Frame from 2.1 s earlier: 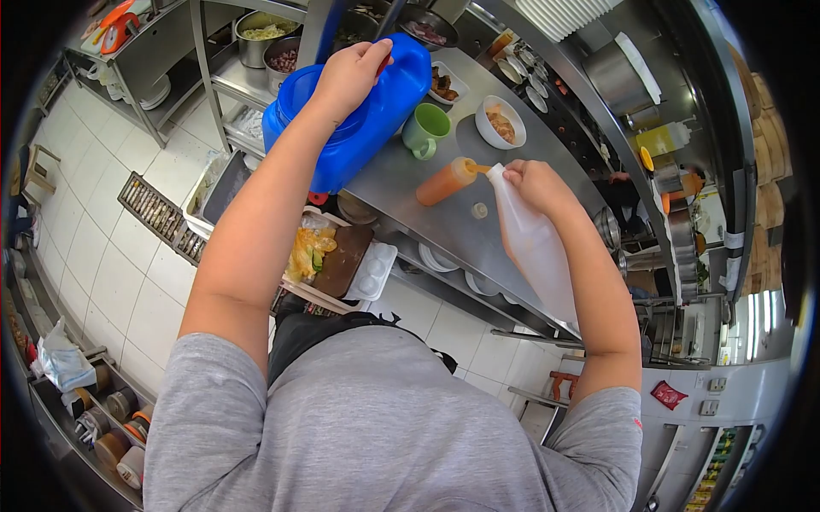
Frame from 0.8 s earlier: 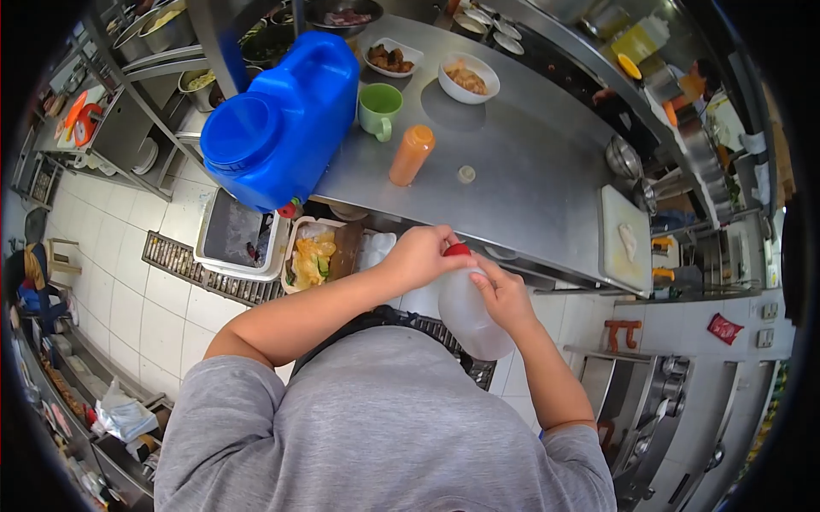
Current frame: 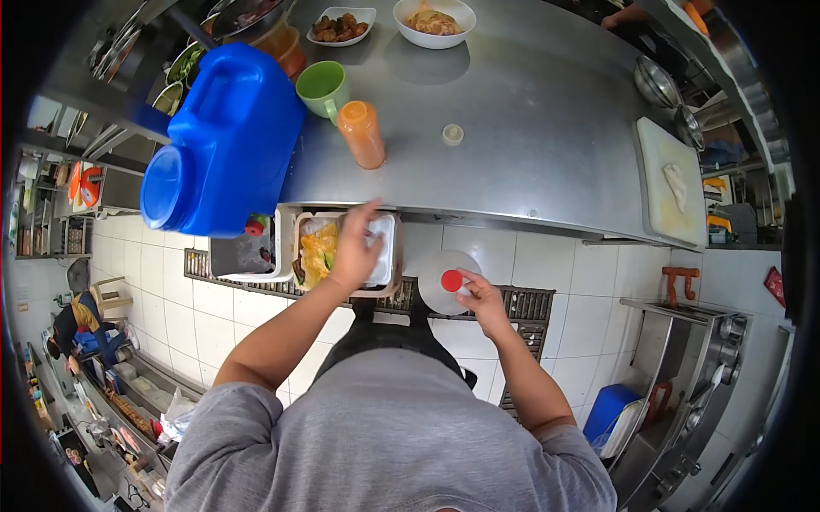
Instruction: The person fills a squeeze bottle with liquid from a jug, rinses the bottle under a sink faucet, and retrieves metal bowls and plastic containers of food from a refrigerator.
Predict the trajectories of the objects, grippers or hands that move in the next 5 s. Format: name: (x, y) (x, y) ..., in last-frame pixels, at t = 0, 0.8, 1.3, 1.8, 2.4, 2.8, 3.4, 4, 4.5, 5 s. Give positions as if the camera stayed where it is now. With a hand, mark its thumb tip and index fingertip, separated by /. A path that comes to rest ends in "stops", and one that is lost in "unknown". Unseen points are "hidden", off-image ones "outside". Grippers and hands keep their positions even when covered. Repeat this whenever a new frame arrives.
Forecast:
clear nozzle cap: (452, 134) (452, 134) (452, 134) (452, 134) (446, 133) (370, 103) (355, 109) (348, 107) (338, 111) (338, 111)
left hand: (378, 238)/(378, 202) (325, 162)/(323, 148) (330, 161)/(327, 151) (323, 163)/(325, 145) stops
right hand: (456, 298)/(457, 272) (436, 243)/(437, 233) (436, 243)/(438, 235) (432, 231)/(432, 225) (436, 134)/(439, 115) (357, 109)/(335, 86) (348, 120)/(338, 95) (348, 117)/(334, 99) (337, 121)/(350, 91) (351, 135)/(350, 92)

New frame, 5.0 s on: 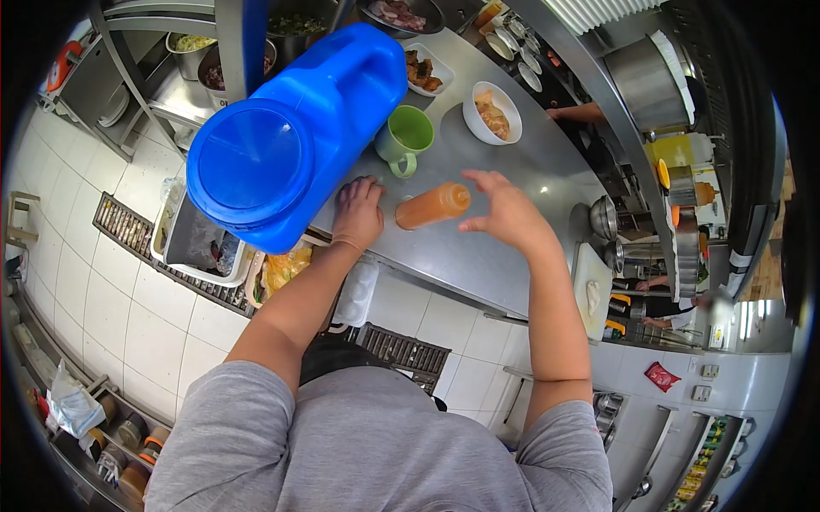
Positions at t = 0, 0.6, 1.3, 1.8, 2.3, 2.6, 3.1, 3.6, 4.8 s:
orange squeeze bottle: (432, 206) (432, 206) (441, 222) (426, 201) (423, 193) (401, 200) (527, 275) (599, 379) (581, 482)
clear nozzle cap: (459, 197) (463, 197) (460, 195) (457, 193) (465, 182) (443, 190) (569, 290) (620, 386) (592, 486)
white wiping cloth: (592, 296) (592, 296) (592, 296) (591, 288) (490, 240) (397, 203) (480, 264) (480, 264) hidden
left hand: (374, 207)/(382, 190) (377, 208)/(383, 191) (441, 219)/(440, 188) (460, 214)/(452, 186) (472, 209)/(454, 176) (452, 220)/(434, 183) (557, 311)/(572, 284) (610, 396)/(620, 384) (587, 488)/(591, 485)
right hand: (466, 227)/(474, 186) (452, 222)/(463, 180) (470, 222)/(480, 188) (586, 292)/(594, 285) (486, 246)/(487, 232) (400, 232)/(384, 219) (519, 337)/(530, 316) (521, 457)/(519, 455) (574, 507)/(575, 507)

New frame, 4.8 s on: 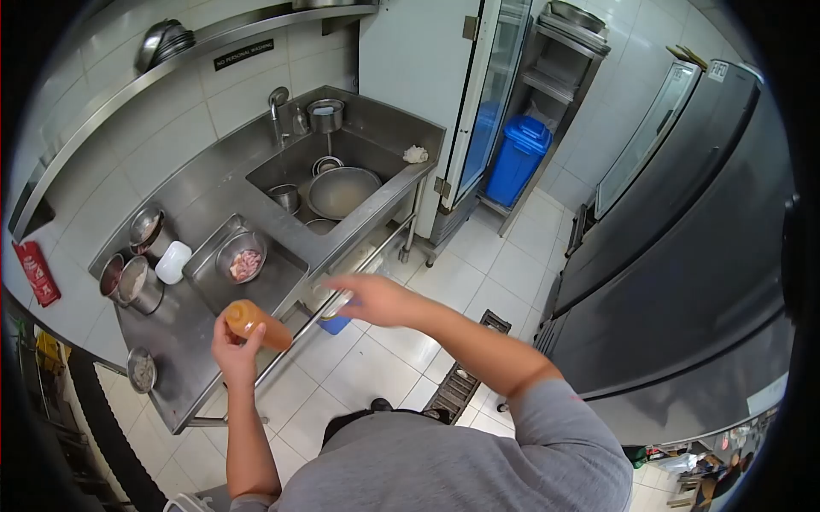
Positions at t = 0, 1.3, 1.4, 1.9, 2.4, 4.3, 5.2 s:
orange squeeze bottle: (259, 325) (287, 154) (287, 153) (287, 144) (289, 150) (550, 443) outside
clear nozzle cap: (238, 315) (280, 149) (277, 146) (269, 135) hidden (550, 447) outside
left hand: (261, 327)/(239, 309) (290, 148)/(277, 152) (287, 146)/(275, 151) (261, 134)/(274, 137) (289, 139)/(281, 141) (539, 436)/(548, 450) outside
right hand: (340, 318)/(328, 291) (294, 155)/(288, 153) (285, 149)/(281, 155) (274, 133)/(271, 138) (273, 137)/(275, 140) (346, 354)/(339, 355) outside

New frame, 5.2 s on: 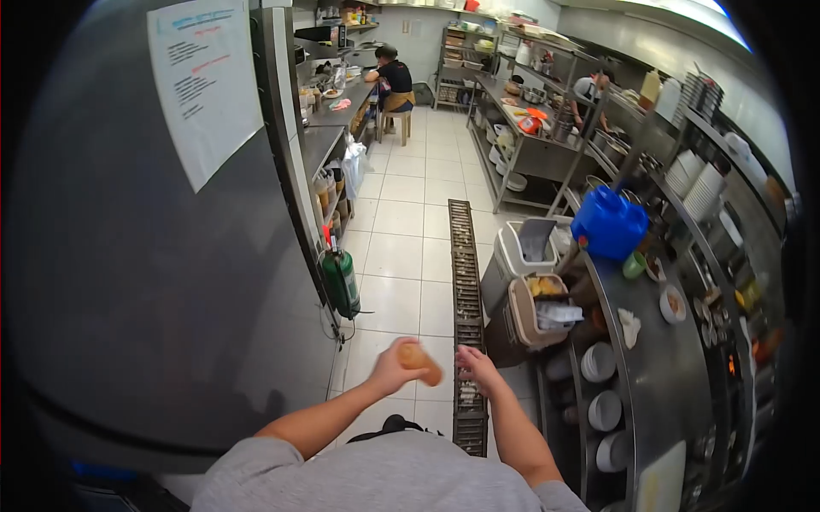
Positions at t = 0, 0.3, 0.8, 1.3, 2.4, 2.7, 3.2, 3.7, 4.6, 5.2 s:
orange squeeze bottle: (420, 364) (489, 273) (414, 173) (406, 109) (314, 71) (304, 88) hidden hidden hidden hidden
clear nozzle cap: (410, 353) (488, 267) (413, 172) (408, 107) (315, 66) hidden hidden hidden hidden hidden
left hand: (426, 370)/(417, 343) (495, 273)/(490, 247) (424, 178)/(411, 170) (411, 116)/(403, 109) (328, 114)/(325, 117) (342, 123)/(340, 126) (420, 185)/(426, 188) (406, 199)/(407, 210) (490, 380)/(495, 379) outside
right hand: (465, 349)/(458, 349) (498, 271)/(484, 273) (420, 165)/(417, 164) (401, 107)/(404, 102) (314, 70)/(313, 65) (303, 88)/(300, 85) (324, 111)/(318, 111) (360, 170)/(355, 177) (328, 369)/(321, 383) outside

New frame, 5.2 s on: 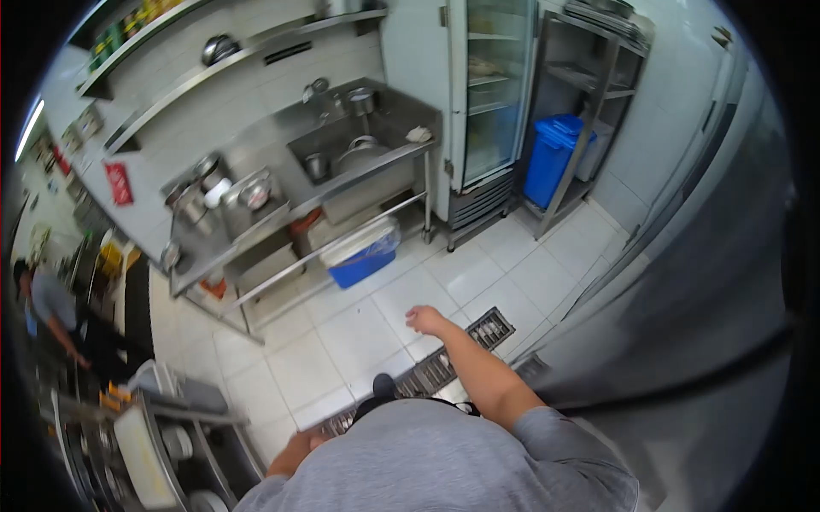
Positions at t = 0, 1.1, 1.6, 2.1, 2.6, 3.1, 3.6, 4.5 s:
gray refrigerator door: (666, 224) (688, 210) (679, 206) (649, 131) (663, 133) stops
stacked steel pots of minced meat: hidden hidden hidden (721, 229) (721, 229) (723, 227) (710, 223) (501, 181)
left hand: (324, 432)/(320, 435) (391, 226)/(384, 229) (489, 179)/(486, 181) (588, 137)/(590, 149) (600, 182)/(598, 189) (672, 193)/(675, 201) (695, 198)/(695, 216) (518, 191)/(498, 195)
right hand: (409, 327)/(410, 322) (663, 222)/(682, 234) (643, 204)/(651, 202) (639, 200)/(649, 207) (702, 189)/(718, 190) (708, 201)/(715, 203) (689, 194)/(696, 195) (499, 164)/(488, 157)

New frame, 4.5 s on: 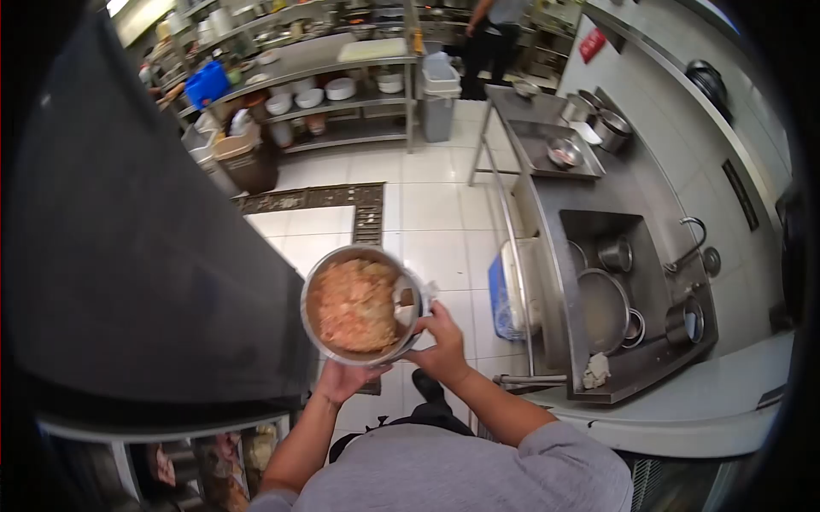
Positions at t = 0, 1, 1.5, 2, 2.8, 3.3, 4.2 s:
stacked steel pots of minced meat: (361, 307) (568, 168) hidden hidden (568, 160) stops
steel pot with bamboo dumpling steamer: outside outside outside outside (182, 500) (284, 371) (581, 196)
left hand: (341, 333)/(373, 327) (420, 318)/(414, 314) outside outside outside (254, 369)/(247, 368) (382, 320)/(374, 307)
right hand: (400, 349)/(416, 329) (565, 190)/(577, 189) (354, 344)/(343, 326) outside outside/(184, 510) (324, 400)/(326, 374) (565, 216)/(580, 216)

